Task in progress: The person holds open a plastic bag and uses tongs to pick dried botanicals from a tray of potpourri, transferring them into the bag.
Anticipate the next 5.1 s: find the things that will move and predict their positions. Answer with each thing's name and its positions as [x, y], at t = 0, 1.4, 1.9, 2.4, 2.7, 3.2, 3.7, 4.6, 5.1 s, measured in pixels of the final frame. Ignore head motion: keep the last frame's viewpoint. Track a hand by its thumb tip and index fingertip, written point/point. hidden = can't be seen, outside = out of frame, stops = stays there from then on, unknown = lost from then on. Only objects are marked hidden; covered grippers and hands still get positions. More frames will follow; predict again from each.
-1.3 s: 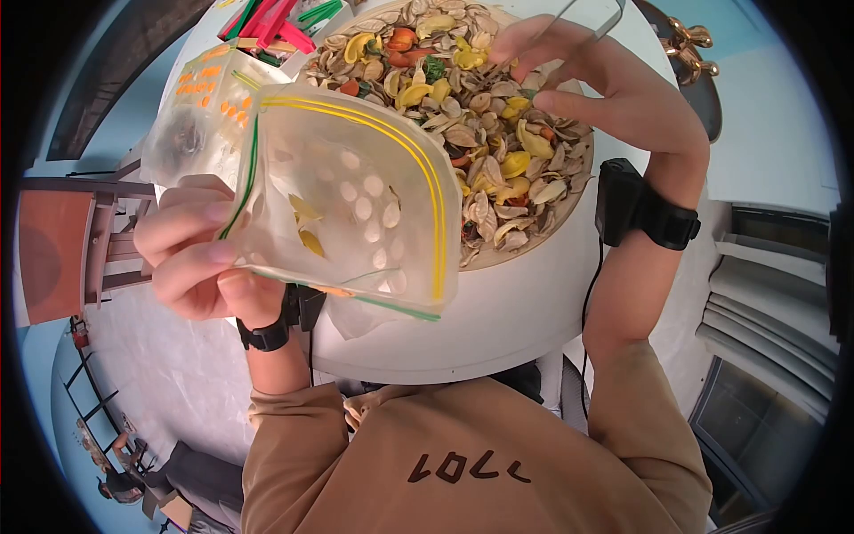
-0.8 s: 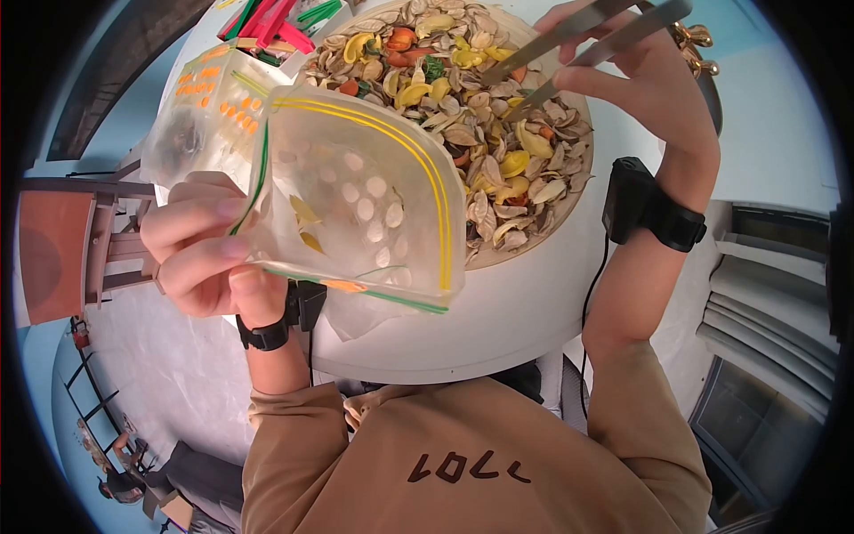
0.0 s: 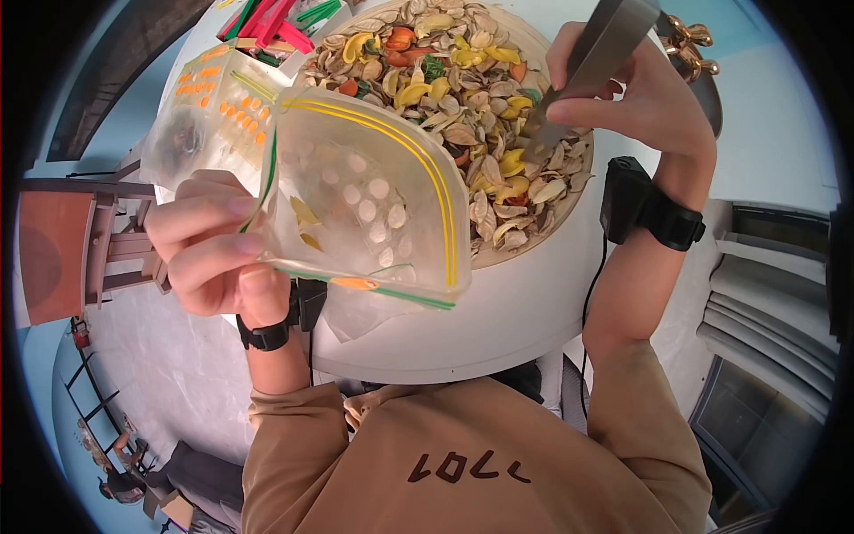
clear zip bag with yellow and green seal: [360, 207] [373, 208] [374, 208] [374, 208] [378, 207] [376, 207] [349, 207] [293, 187] [311, 184]
metal tongs: [587, 67] [599, 22] [574, 19] [601, 41] [578, 90] [599, 54] [573, 78] [605, 72] [610, 82]
small yellow dried petal: hidden [493, 53] [500, 50] [441, 80] [383, 195] [316, 241] [320, 249] [316, 237] [317, 240]
left hand: [269, 283]/[247, 229] [301, 270]/[277, 226] unknown
right hand: [557, 117]/[571, 91] [555, 30]/[587, 13] [538, 37]/[558, 19] [566, 43]/[600, 20] [511, 173]/[552, 106] [562, 91]/[590, 45] [527, 143]/[529, 92] [558, 127]/[557, 98] [551, 164]/[555, 134]

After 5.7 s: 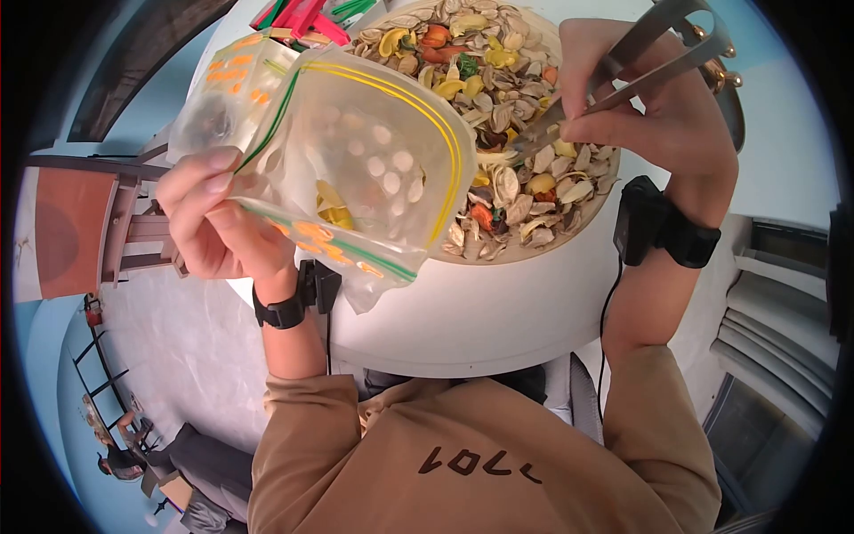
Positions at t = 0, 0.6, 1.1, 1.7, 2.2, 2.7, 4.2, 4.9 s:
metal tongs: [627, 73] [583, 78] [561, 70] [577, 74] [568, 78] [566, 91] [566, 69] [601, 61]
left hand: [209, 203]/[219, 173] [216, 205]/[231, 177] [216, 207]/[232, 179] [221, 204]/[235, 178] [230, 202]/[242, 175] [231, 199]/[245, 175] unknown
right hand: [564, 137]/[573, 111] [539, 155]/[541, 120] [518, 158]/[519, 125] [527, 148]/[524, 101] [514, 161]/[514, 126] [513, 159]/[518, 141] [539, 118]/[542, 62] [551, 100]/[566, 74]

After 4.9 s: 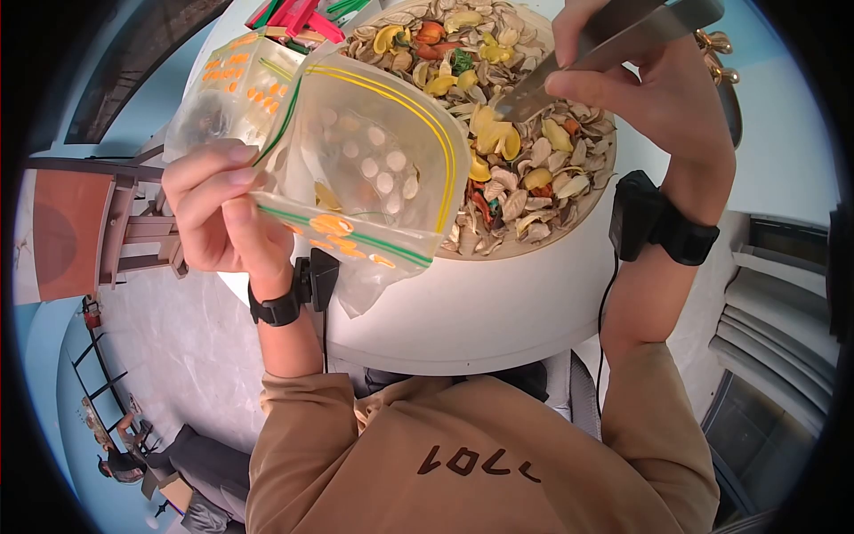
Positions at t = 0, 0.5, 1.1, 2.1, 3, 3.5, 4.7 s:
metal tongs: [600, 51] [563, 41] [557, 59] [577, 74] [571, 89] [567, 84] [627, 71]
yellow petal and pale husk bunch: [488, 131] [481, 145] [481, 145] [480, 169] [490, 179] [494, 184] [499, 136]
right hand: [549, 90]/[564, 64] [537, 70]/[546, 24] [530, 112]/[531, 52] [536, 160]/[507, 94] [552, 164]/[532, 113] [539, 184]/[513, 141] [571, 118]/[594, 82]

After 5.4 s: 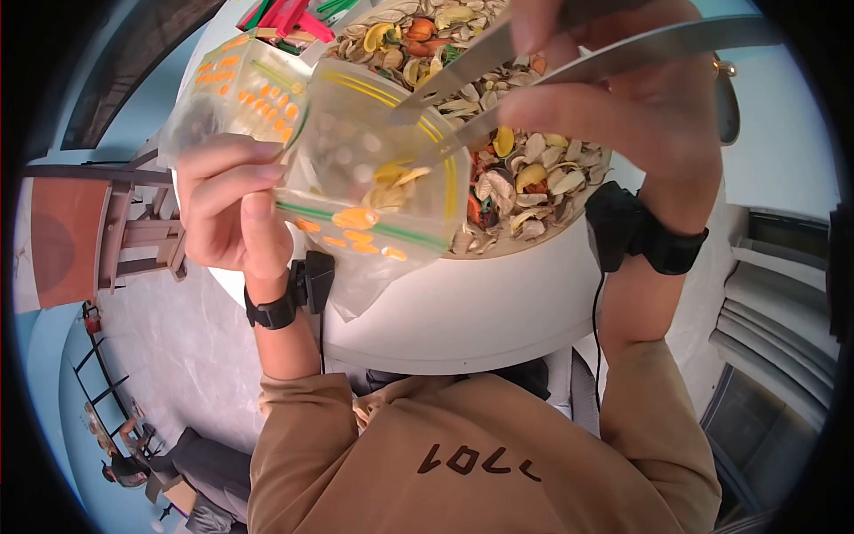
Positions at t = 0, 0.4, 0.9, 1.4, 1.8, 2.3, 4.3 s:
clear zip bag with yellow and green seal: [371, 174] [370, 173] [382, 185] [397, 222] [392, 216] [394, 204] [393, 200]
metal tongs: [567, 60] [609, 48] [560, 55] [543, 59] [576, 45] [555, 61] [525, 50]
yellow petal and pale husk bunch: [394, 182] [374, 189] [370, 210] [369, 230] [361, 233] [369, 223] hidden
left hand: [260, 185]/[265, 162] [256, 191]/[262, 167] [285, 254]/[275, 214] [332, 317]/[313, 290] [336, 318]/[308, 275] [346, 286]/[314, 255] [352, 265]/[322, 242]
right hand: [511, 119]/[548, 33] [573, 58]/[613, 16] [538, 111]/[536, 78] [518, 109]/[523, 81] [540, 90]/[548, 57] [533, 99]/[536, 68] [513, 92]/[560, 72]

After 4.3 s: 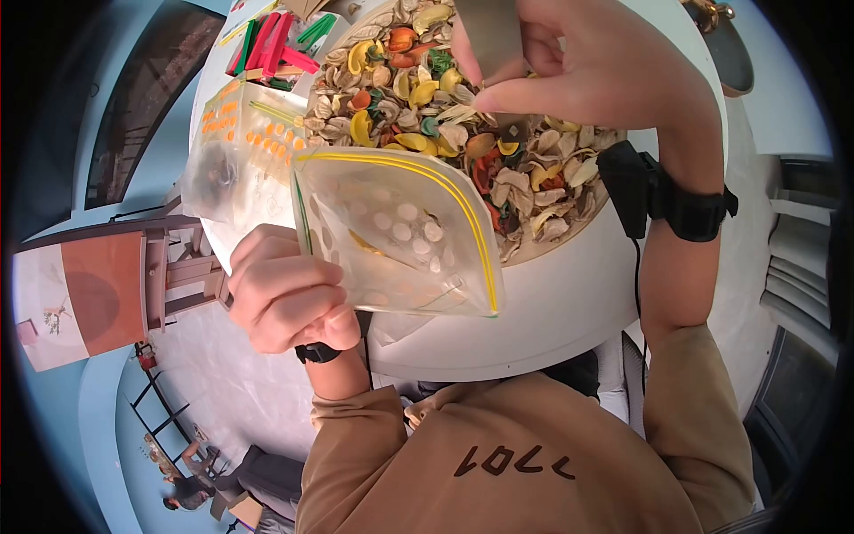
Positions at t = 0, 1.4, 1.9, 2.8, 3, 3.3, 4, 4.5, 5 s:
clear zip bag with yellow and green seal: [396, 234] [396, 234] [398, 232] [399, 232] [392, 243] [390, 244] [369, 263] stops
metal tongs: [496, 47] [513, 52] [534, 57] [530, 75] [547, 73] [566, 66] [458, 52] [453, 53] [430, 61]
curved yellow dried petal: [507, 146] hidden [491, 136] [430, 258] [421, 266] [422, 268] [403, 274] stops
large yellow dried petal: [423, 92] [423, 92] [423, 92] [423, 92] [423, 92] [423, 92] [423, 92] [423, 92] [422, 114]
left hand: [365, 304]/[337, 284] [369, 302]/[345, 283] [371, 294]/[345, 279] [368, 297]/[342, 280] [360, 312]/[334, 294] [355, 319]/[330, 295] [317, 337]/[305, 309] stops
right hand: [494, 96]/[542, 61] [491, 92]/[517, 56] [514, 74]/[518, 36] [526, 65]/[541, 0] [542, 125]/[518, 67] [566, 153]/[531, 99] [453, 106]/[433, 68] [466, 97]/[541, 103] [434, 102]/[533, 87]

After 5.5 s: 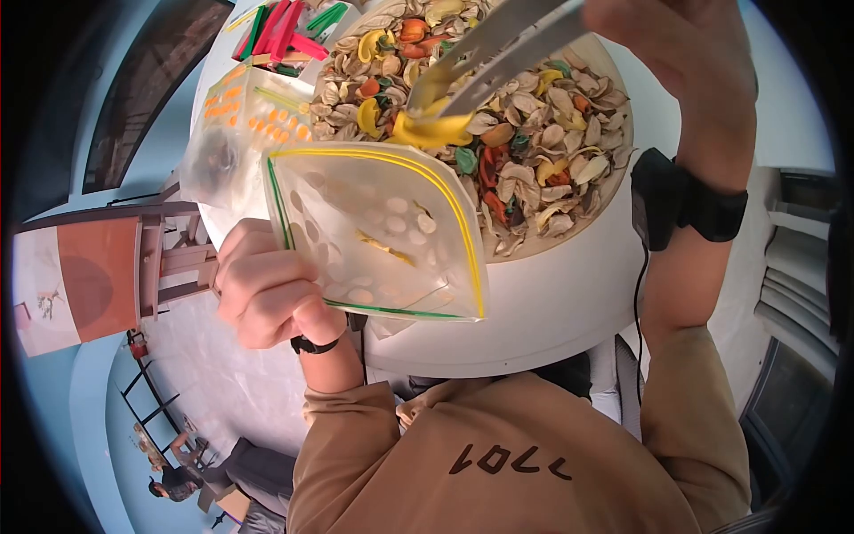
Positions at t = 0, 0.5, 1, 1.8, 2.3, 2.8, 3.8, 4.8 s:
metal tongs: [500, 47] [512, 40] [471, 52] [452, 42] [472, 43] [463, 41] [462, 19] [468, 28]
large yellow dried petal: [430, 129] [381, 239] stops
curved yellow dried petal: [460, 138] [460, 138] [446, 133] [427, 128] [433, 128] [430, 125] [375, 226] [375, 227]
right hand: [553, 23]/outside [516, 53]/outside [477, 102]/[486, 81] [489, 108]/[557, 82] [476, 68]/[529, 68] [488, 88]/[579, 80] [490, 16]/outside [475, 10]/outside

